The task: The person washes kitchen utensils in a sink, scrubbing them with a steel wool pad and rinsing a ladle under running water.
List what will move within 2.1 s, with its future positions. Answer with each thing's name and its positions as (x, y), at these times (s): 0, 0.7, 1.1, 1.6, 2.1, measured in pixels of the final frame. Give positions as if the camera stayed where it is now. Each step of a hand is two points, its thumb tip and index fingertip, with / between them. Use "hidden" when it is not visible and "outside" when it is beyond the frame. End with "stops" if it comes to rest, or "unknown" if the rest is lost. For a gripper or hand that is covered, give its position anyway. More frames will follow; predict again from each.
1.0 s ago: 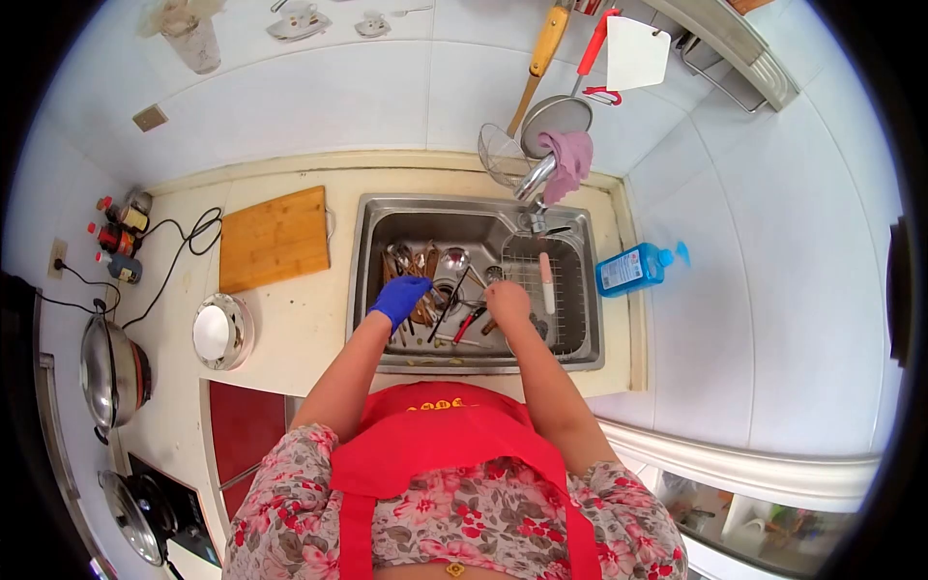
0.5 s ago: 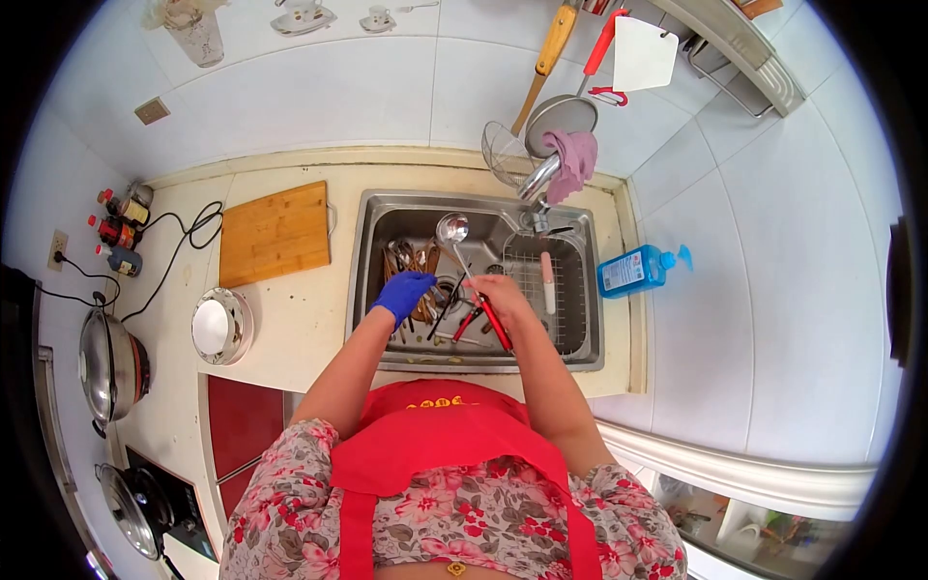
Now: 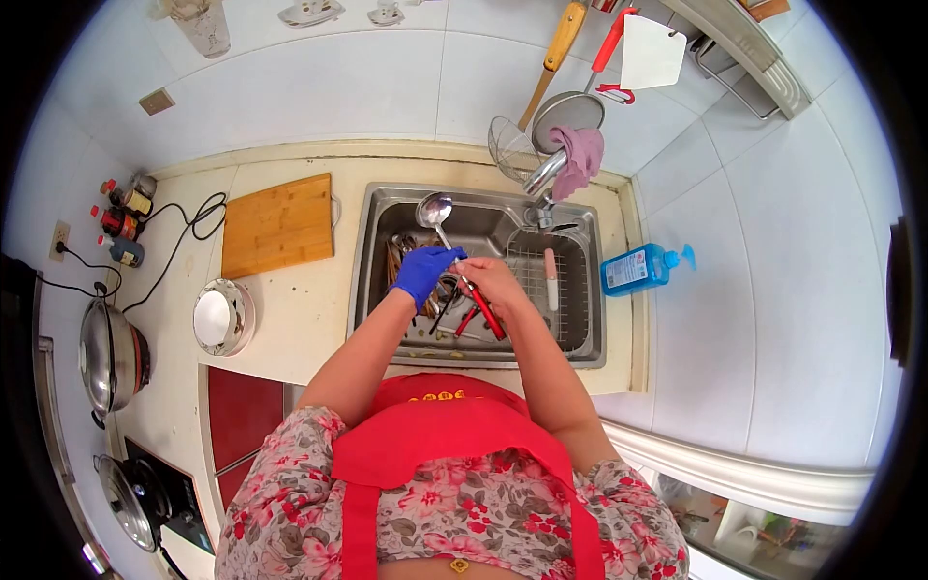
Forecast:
steel ladle with red handle: (457, 262) (430, 231) (417, 221) (447, 215) (468, 254)
left hand: (455, 251)/(460, 256) (423, 209)/(429, 214) (409, 205)/(418, 208) (438, 219)/(442, 223) (438, 272)/(433, 274)
right hand: (458, 266)/(451, 270) (466, 284)/(461, 302) (483, 269)/(487, 266) (458, 258)/(453, 256) (494, 281)/(495, 270)

